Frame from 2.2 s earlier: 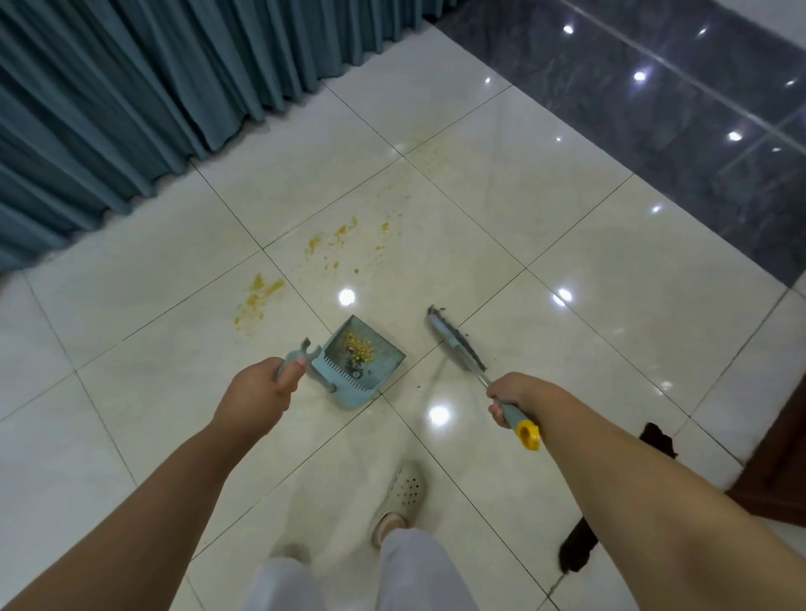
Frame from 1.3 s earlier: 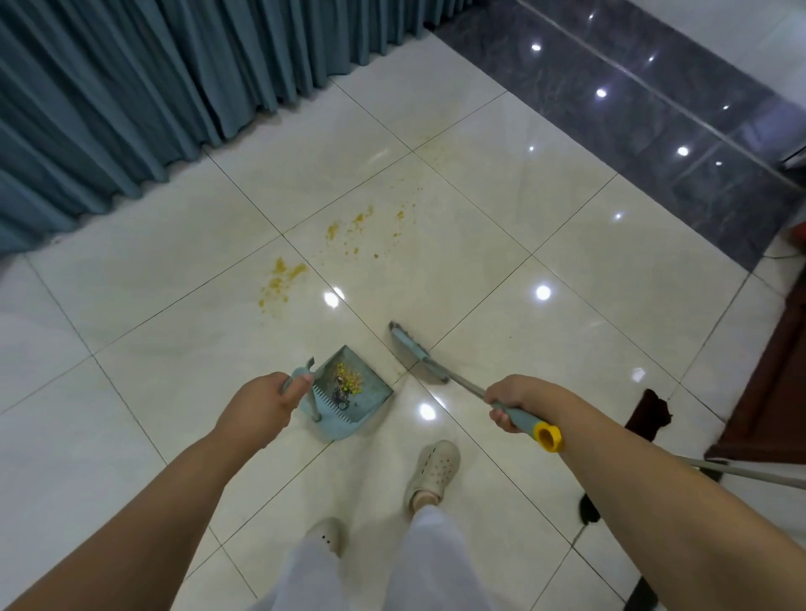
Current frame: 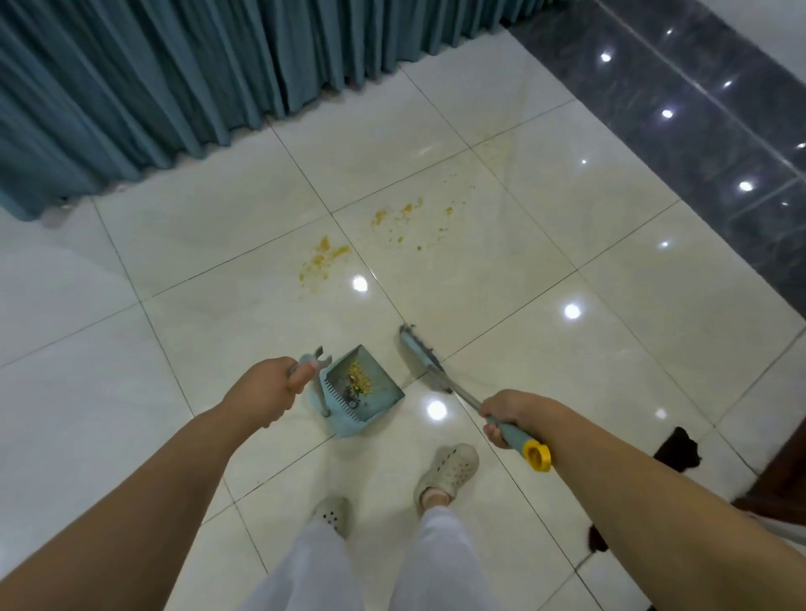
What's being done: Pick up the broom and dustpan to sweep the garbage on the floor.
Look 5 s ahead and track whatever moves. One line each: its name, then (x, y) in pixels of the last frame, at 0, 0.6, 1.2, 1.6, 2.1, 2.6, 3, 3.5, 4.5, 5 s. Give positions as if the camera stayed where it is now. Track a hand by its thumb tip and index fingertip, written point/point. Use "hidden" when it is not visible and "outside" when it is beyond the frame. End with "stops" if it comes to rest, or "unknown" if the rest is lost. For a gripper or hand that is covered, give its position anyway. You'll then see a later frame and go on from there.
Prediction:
teal long-handled dustpan: (353, 392) (332, 399) (277, 427) (239, 451) (242, 482) (256, 538) (256, 567) (251, 584) (188, 607) outside
teal broom with yellow tip: (466, 396) (450, 398) (384, 437) (368, 409) (358, 439) (415, 518) (437, 519) (379, 575) (345, 549) (309, 521)
left hand: (317, 359)/(295, 391) (293, 368)/(267, 401) (243, 389)/(221, 426) (185, 413)/(164, 453) (180, 452)/(158, 495) (191, 507)/(172, 557) (179, 535)/(156, 587) (185, 533)/(161, 585) (103, 593)/outside outside
right hand: (484, 419)/(486, 428) (475, 424)/(477, 433) (414, 460)/(418, 469) (390, 436)/(391, 446) (381, 476)/(383, 483) (446, 561)/(446, 564) (458, 554)/(458, 569) outside/(410, 601) (382, 573)/(383, 586) (324, 551)/(335, 554)

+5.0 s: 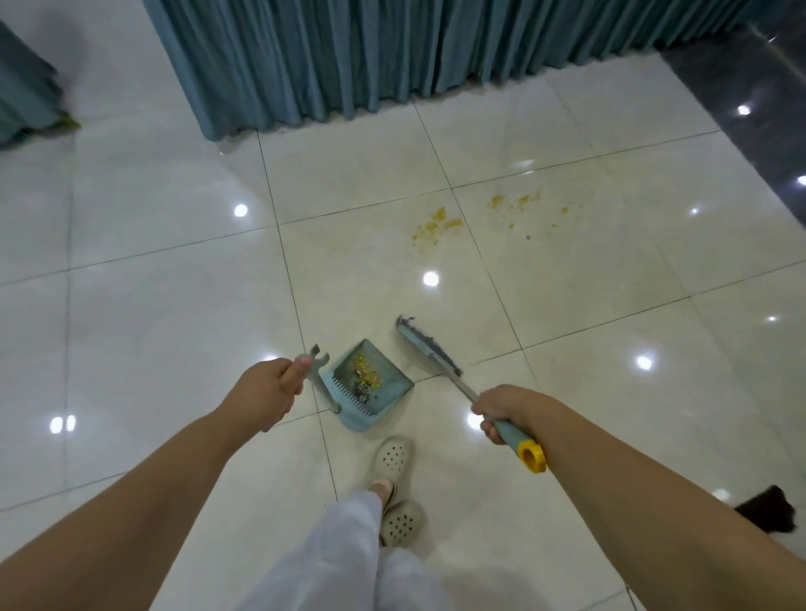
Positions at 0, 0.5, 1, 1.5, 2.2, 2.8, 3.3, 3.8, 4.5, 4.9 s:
teal long-handled dustpan: (360, 385) (354, 403) (415, 421) (554, 434) (620, 424) outside outside outside outside outside
teal broom with yellow tip: (462, 387) (441, 419) (527, 453) (659, 529) (661, 577) outside outside outside outside outside
left hand: (311, 351)/(299, 394) (324, 366)/(319, 409) (403, 381)/(380, 424) (550, 390)/(502, 417) (642, 377)/(579, 363) (620, 594)/(558, 523) outside outside outside outside
right hand: (474, 411)/(478, 420) (465, 448)/(459, 443) (536, 489)/(546, 512) (656, 580)/(664, 604) (616, 607)/outside outside outside outside outside outside

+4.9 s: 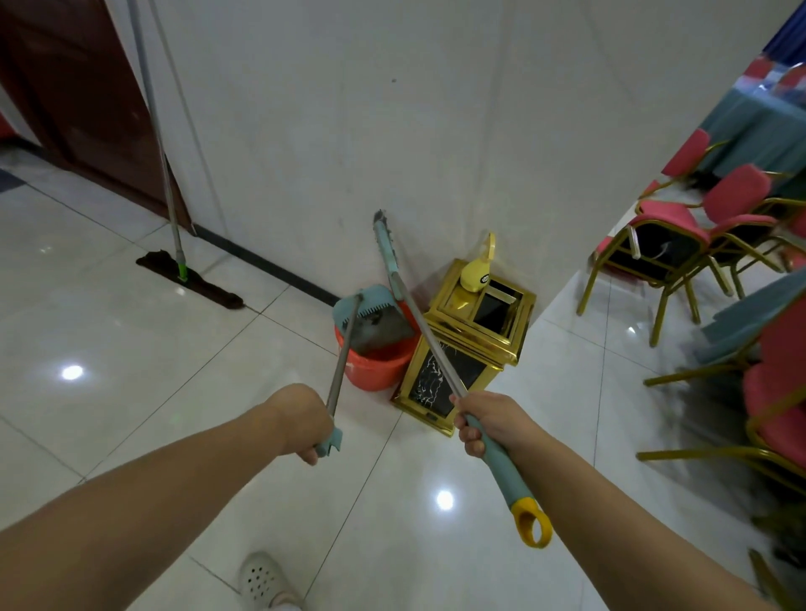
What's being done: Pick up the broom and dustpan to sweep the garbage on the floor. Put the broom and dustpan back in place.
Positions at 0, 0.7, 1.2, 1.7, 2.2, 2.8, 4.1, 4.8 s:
teal long-handled dustpan: (369, 320) (340, 320) (190, 359) (183, 461) (184, 411) (185, 403) (325, 338) (338, 420)
teal broom with yellow tip: (445, 365) (437, 363) (369, 367) (260, 381) (167, 364) (194, 356) (344, 280) (409, 423)
left hand: (312, 456)/(311, 434) (316, 455)/(305, 428) (228, 392)/(202, 420) (152, 433)/(163, 479) (174, 401)/(188, 426) (223, 379)/(253, 403) (362, 323)/(368, 334) (346, 298)/(369, 322)
right hand: (454, 403)/(446, 408) (446, 403)/(444, 409) (386, 411)/(384, 419) (288, 396)/(281, 401) (195, 362)/(194, 370) (207, 354)/(220, 366) (342, 264)/(342, 282) (353, 254)/(340, 250)

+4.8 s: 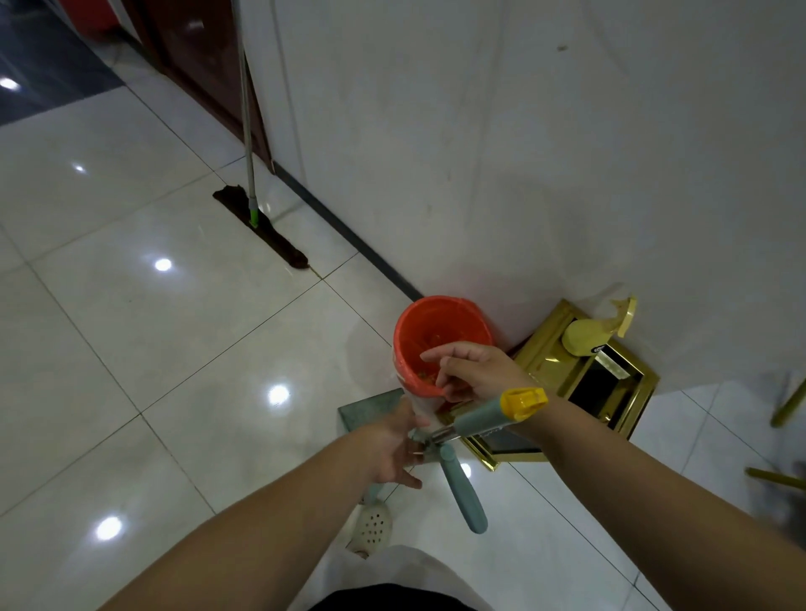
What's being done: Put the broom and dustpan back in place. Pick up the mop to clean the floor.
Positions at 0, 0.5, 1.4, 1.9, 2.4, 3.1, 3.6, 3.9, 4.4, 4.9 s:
green-handled mop with brown cloth: (246, 107) (246, 107) (246, 107) (246, 107) (246, 107) outside outside outside outside outside
left hand: (416, 396)/(437, 428) (331, 301)/(363, 331) outside outside/(0, 82) outside outside outside outside outside outside
right hand: (439, 366)/(422, 360) (377, 312)/(358, 317) (95, 163)/(75, 160) (132, 59)/(118, 58) outside outside outside outside outside outside

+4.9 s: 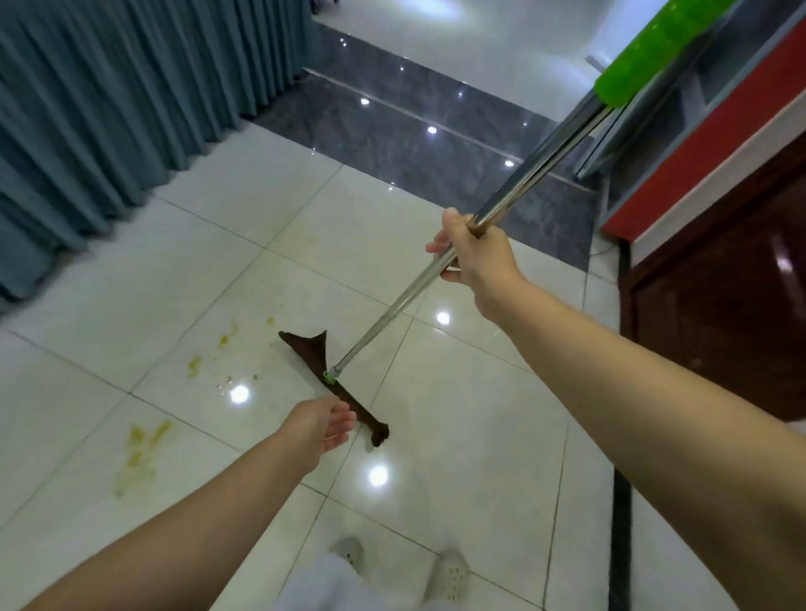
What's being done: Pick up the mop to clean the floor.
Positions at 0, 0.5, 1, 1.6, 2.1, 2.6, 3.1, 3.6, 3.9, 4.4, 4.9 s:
green-handled mop with brown cloth: (447, 256) (362, 303) (426, 375) (435, 330) (414, 369) (450, 399) (460, 428) (418, 449) (360, 440) (252, 417) (266, 436)
left hand: (337, 405)/(349, 413) (327, 456)/(342, 462) (422, 489)/(435, 489) (465, 492)/(478, 493) (443, 531)/(455, 533) (462, 476)/(491, 478) (481, 484)/(495, 487) (431, 487)/(441, 490) (344, 466)/(352, 468) (201, 417)/(207, 419) (197, 444)/(198, 448)
right hand: (447, 212)/(438, 235) (343, 328)/(348, 340) (456, 430)/(457, 435) (491, 405)/(498, 413) (453, 456)/(462, 461) (541, 476)/(519, 493) (576, 538)/(558, 551) (499, 541)/(504, 547) (391, 518)/(388, 520) (197, 464)/(181, 456) (183, 506)/(173, 491)

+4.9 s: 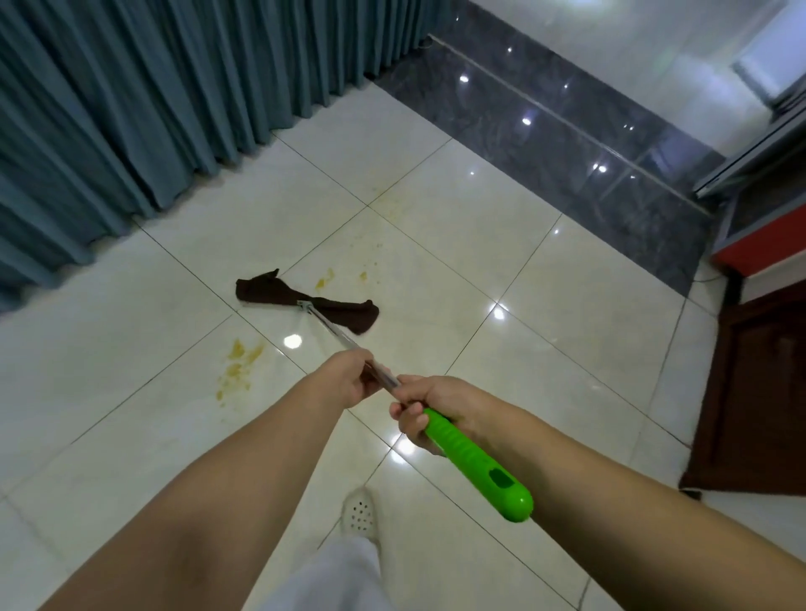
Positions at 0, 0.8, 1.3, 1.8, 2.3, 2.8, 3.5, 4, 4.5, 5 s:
green-handled mop with brown cloth: (383, 375) outside outside outside hidden hidden outside outside outside outside
left hand: (371, 360)/(377, 363) (235, 594)/(245, 596) outside outside outside outside outside outside outside outside
right hand: (396, 404)/(397, 388) outside outside outside unknown

